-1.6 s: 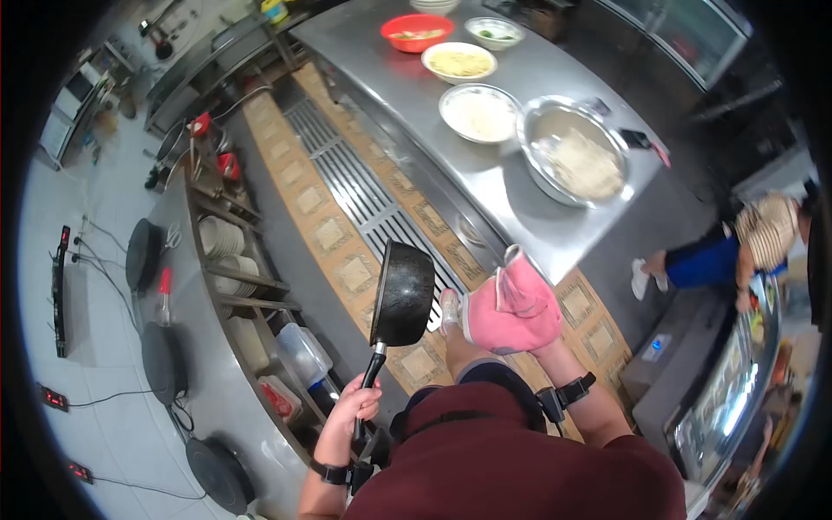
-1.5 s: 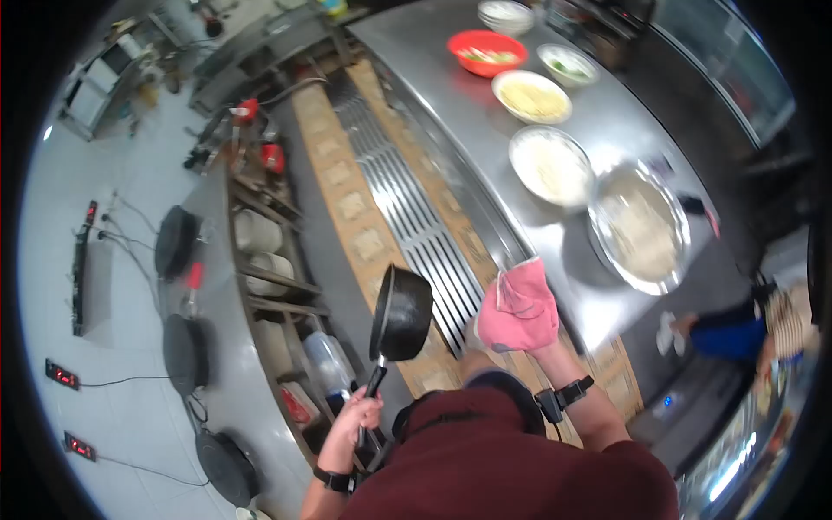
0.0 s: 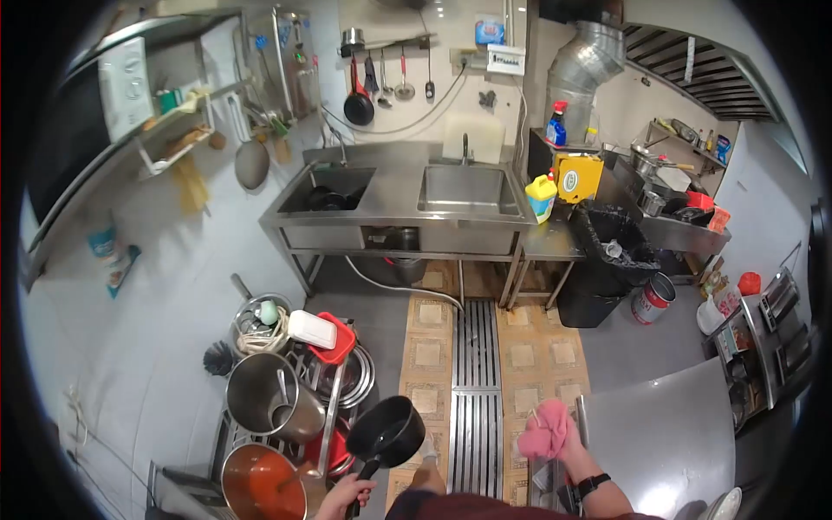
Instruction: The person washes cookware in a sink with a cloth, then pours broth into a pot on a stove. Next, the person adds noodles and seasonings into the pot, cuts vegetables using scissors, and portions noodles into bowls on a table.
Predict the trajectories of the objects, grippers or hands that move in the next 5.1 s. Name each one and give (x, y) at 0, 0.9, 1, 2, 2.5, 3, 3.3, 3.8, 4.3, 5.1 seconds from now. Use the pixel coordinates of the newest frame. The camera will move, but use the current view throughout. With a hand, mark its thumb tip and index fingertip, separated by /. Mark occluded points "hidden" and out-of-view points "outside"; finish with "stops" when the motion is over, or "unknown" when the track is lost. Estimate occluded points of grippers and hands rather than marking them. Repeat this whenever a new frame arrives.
black saucepan: (386, 434) (455, 187) (457, 190) (461, 188) (459, 190) (463, 192) (464, 198) (466, 185) (467, 196) (461, 197)
pink cloth: (545, 430) (509, 154) (502, 155) (479, 141) (464, 165) (462, 174) (468, 175) (485, 189) (469, 188) (464, 168)
left hand: (375, 483)/(367, 485) (443, 168)/(444, 169) (444, 170)/(444, 171) (458, 166)/(457, 166) (462, 169)/(459, 169) (461, 172)/(458, 172) (464, 177)/(462, 177) (458, 165)/(458, 167) (467, 186)/(464, 187) (464, 181)/(460, 184)
right hand: (565, 407)/(544, 409) (515, 146)/(508, 149) (504, 148)/(499, 151) (479, 143)/(478, 141) (466, 166)/(464, 167) (460, 172)/(459, 175) (459, 176)/(457, 176) (480, 184)/(473, 184) (476, 183)/(470, 181) (470, 165)/(466, 165)

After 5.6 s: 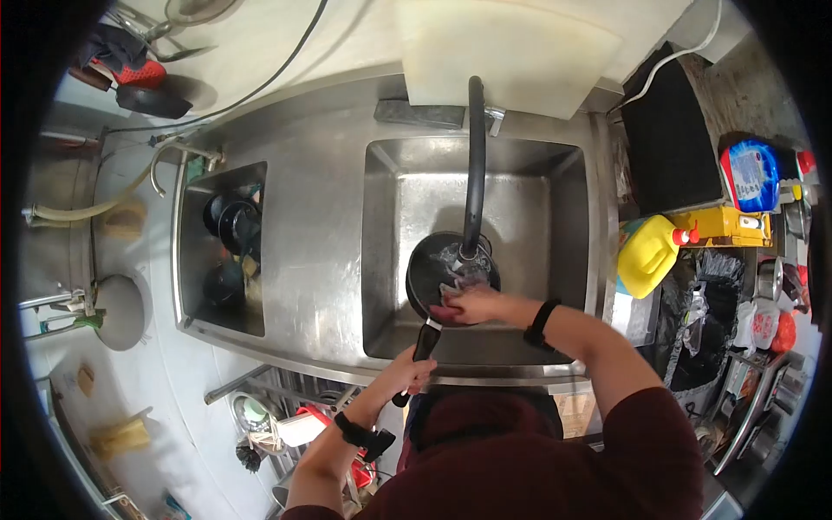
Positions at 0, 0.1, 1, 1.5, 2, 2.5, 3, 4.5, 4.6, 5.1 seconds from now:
black saucepan: (451, 279) (458, 290) (434, 288) (412, 269) (358, 247) (280, 235) (275, 218) stops
pink cloth: (458, 289) (463, 279) (435, 286) (521, 301) (505, 343) (423, 310) (390, 294) (428, 261) (429, 267) (455, 281)
dark green ladle: hidden hidden hidden hidden hidden (162, 288) hidden (192, 312) (198, 322) (253, 341)
left hand: (437, 366)/(431, 361) (437, 375)/(432, 370) (425, 368)/(419, 360) (382, 351)/(374, 343) (356, 363)/(344, 352) (277, 335)/(280, 333) (188, 259)/(188, 254) (190, 343)/(196, 341) (202, 344)/(206, 341) (269, 415)/(272, 400)
right hand: (452, 312)/(454, 304) (468, 303)/(470, 295) (439, 265)/(429, 273) (548, 280)/(528, 278) (522, 317)/(504, 324) (442, 286)/(425, 286) (406, 274)/(401, 272) (442, 238)/(435, 233) (438, 241)/(431, 236) (467, 272)/(453, 264)

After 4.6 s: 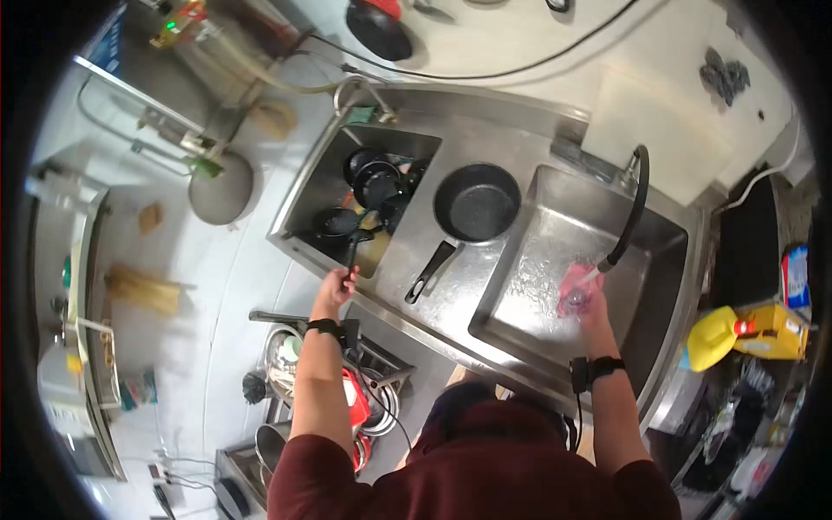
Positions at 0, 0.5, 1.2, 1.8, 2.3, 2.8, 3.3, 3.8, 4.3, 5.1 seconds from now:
pink cloth: (577, 290) (591, 306) (575, 294) (612, 287) (618, 288) (596, 273) (575, 288) (588, 292) (617, 301) (599, 306)
dark green ladle: (355, 248) (467, 268) (567, 314) (586, 294) (585, 288) (573, 314) (579, 297) (576, 306) (574, 308) (525, 272)
left hand: (347, 267)/(352, 267) (449, 329)/(452, 321) (553, 343)/(554, 331) (552, 317)/(558, 341) (565, 319)/(566, 327) (577, 338)/(570, 338) (572, 329)/(570, 325) (570, 344)/(566, 336) (565, 342)/(555, 341) (494, 311)/(495, 305)
right hand: (592, 273)/(587, 269) (603, 302)/(593, 295) (576, 279)/(575, 277) (641, 274)/(634, 273) (627, 270)/(625, 269) (586, 278)/(594, 268) (570, 287)/(573, 285) (581, 281)/(592, 267) (593, 298)/(595, 290) (603, 311)/(603, 303)

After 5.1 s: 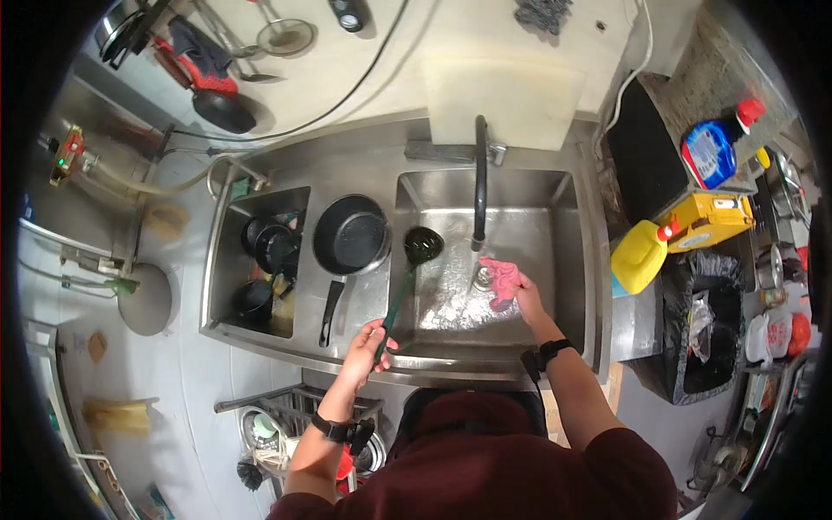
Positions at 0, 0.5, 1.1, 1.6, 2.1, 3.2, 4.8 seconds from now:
pink cloth: (502, 281) (462, 269) (488, 277) (470, 257) (472, 280) (507, 284) (445, 340)
dark green ladle: (407, 281) (360, 255) (356, 248) stops
left hand: (381, 329)/(385, 322) (352, 286)/(363, 277) (488, 245)/(487, 238) (457, 242)/(471, 254) (452, 250)/(482, 262) (497, 268)/(507, 263) (449, 321)/(454, 316)
right hand: (506, 283)/(505, 276) (466, 256)/(464, 248) (492, 252)/(491, 245) (455, 256)/(456, 242) (465, 283)/(464, 275) (526, 285)/(529, 280) (502, 180)/(500, 186)

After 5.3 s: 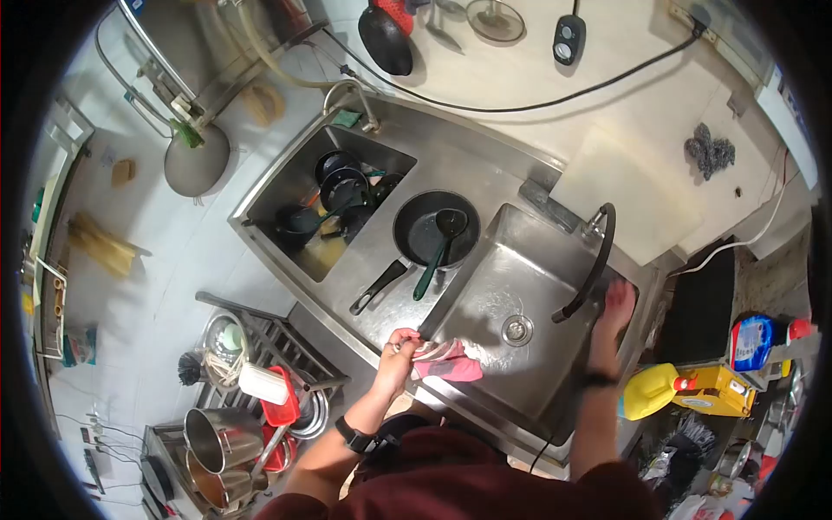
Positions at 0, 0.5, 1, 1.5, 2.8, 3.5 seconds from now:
black saucepan: (435, 230) (435, 230) (437, 230) (436, 234) (523, 510) outside
pink cloth: (447, 361) (508, 368) (450, 409) (425, 488) outside outside
dark green ladle: (438, 250) (438, 250) (428, 239) (423, 232) (485, 484) (534, 516)
left hand: (415, 342)/(417, 337) (449, 280)/(429, 236) (394, 284)/(393, 248) (366, 261)/(375, 245) (412, 516)/(450, 506) (465, 515)/(458, 505)
right hand: (631, 290)/(626, 282) (501, 377)/(522, 367) (456, 417)/(476, 421) (426, 500)/(442, 505) outside outside

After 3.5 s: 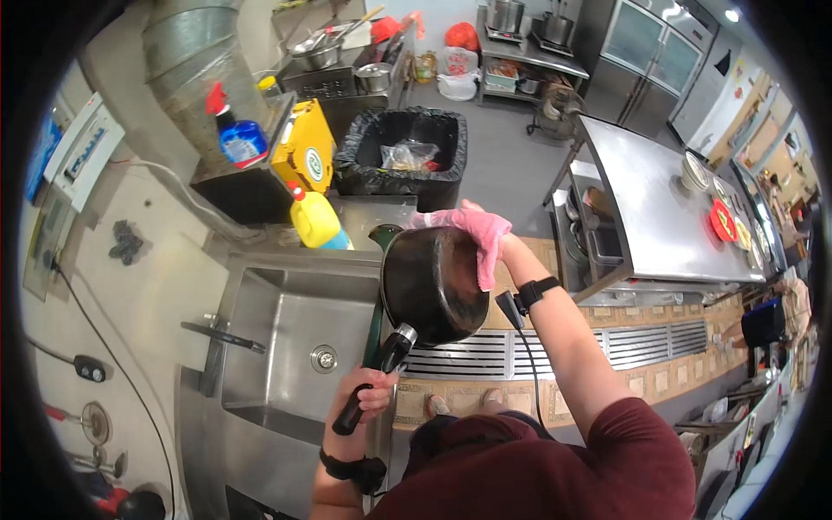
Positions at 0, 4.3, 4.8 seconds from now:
black saucepan: (433, 286) (732, 492) (729, 493)
dark green ladle: (380, 296) (744, 479) (742, 478)
left hand: (379, 372)/(373, 383) (749, 468)/(744, 468) (751, 436)/(747, 436)

